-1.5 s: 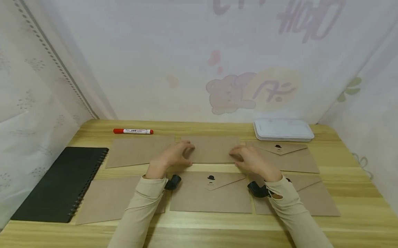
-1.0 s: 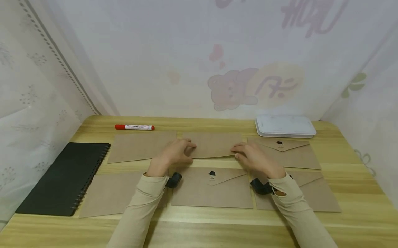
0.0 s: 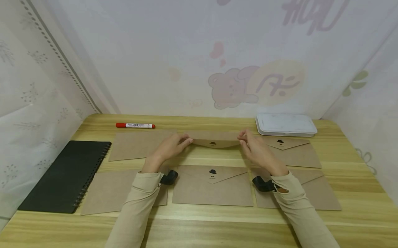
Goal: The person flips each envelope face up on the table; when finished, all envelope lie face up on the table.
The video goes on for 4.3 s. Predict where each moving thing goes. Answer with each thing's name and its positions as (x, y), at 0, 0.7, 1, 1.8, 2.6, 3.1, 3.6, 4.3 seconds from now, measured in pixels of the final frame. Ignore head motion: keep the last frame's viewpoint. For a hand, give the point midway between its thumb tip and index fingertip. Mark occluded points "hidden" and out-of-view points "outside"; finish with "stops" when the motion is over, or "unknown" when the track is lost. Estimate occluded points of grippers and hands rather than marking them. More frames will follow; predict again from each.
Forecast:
left hand: (188, 142) (179, 131) (180, 129) (181, 125) (183, 138) (186, 142) (188, 145) (187, 145)
right hand: (236, 139) (235, 135) (234, 134) (237, 131) (232, 142) (232, 146) (232, 148) (232, 153)

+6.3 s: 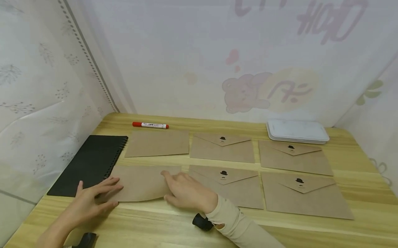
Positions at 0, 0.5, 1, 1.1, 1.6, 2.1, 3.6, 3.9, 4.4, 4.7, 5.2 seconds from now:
brown paper envelope: (144, 183) (144, 179) (144, 179) (143, 179) (143, 180) (143, 178) (138, 171) (138, 168) (142, 171) (143, 172) (146, 176)
left hand: (115, 196) (112, 191) (112, 189) (112, 190) (113, 190) (111, 187) (102, 173) (102, 166) (109, 162) (113, 164) (120, 165)
right hand: (159, 186) (154, 187) (156, 191) (156, 191) (155, 190) (148, 193) (158, 170) (159, 166) (161, 166) (162, 166) (167, 167)

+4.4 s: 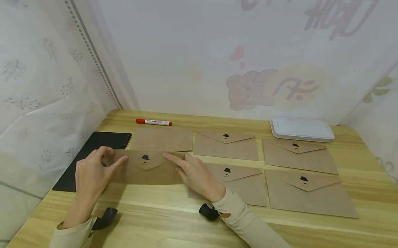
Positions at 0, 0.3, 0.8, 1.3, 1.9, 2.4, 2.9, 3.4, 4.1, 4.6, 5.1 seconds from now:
brown paper envelope: (146, 167) (147, 169) (150, 172) (152, 175) stops
left hand: (113, 158) (117, 160) (124, 162) (128, 163) (130, 166) (124, 160) (132, 142) (144, 142) (143, 143) (142, 147) (140, 146)
right hand: (165, 163) (166, 163) (171, 164) (175, 172) (176, 175) (177, 166) (188, 151) (186, 146) (180, 145) (179, 147) (180, 139)

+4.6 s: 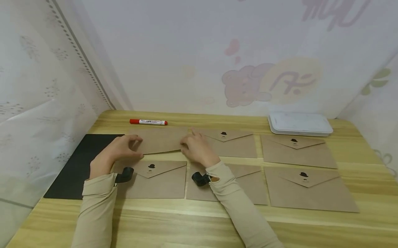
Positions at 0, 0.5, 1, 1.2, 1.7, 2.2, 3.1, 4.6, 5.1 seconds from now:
brown paper envelope: (159, 141) (158, 138) (158, 139) (157, 140) (155, 139) (155, 138) (156, 131) (156, 133) (157, 135)
left hand: (137, 149) (135, 147) (134, 146) (130, 145) (126, 142) (125, 142) (127, 129) (128, 124) (126, 129)
right hand: (176, 148) (176, 140) (179, 131) (179, 132) (174, 135) (174, 133) (177, 128) (171, 134) (174, 138)

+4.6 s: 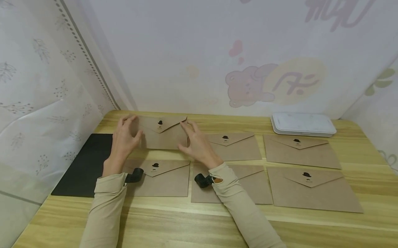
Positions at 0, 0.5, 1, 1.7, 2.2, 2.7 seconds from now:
brown paper envelope: (160, 132) (161, 134) (161, 136) (163, 139) stops
left hand: (133, 124) (131, 129) (131, 130) (138, 136) (140, 138) (141, 139)
right hand: (174, 134) (178, 137) (176, 141) (179, 145) (178, 150) (178, 149)

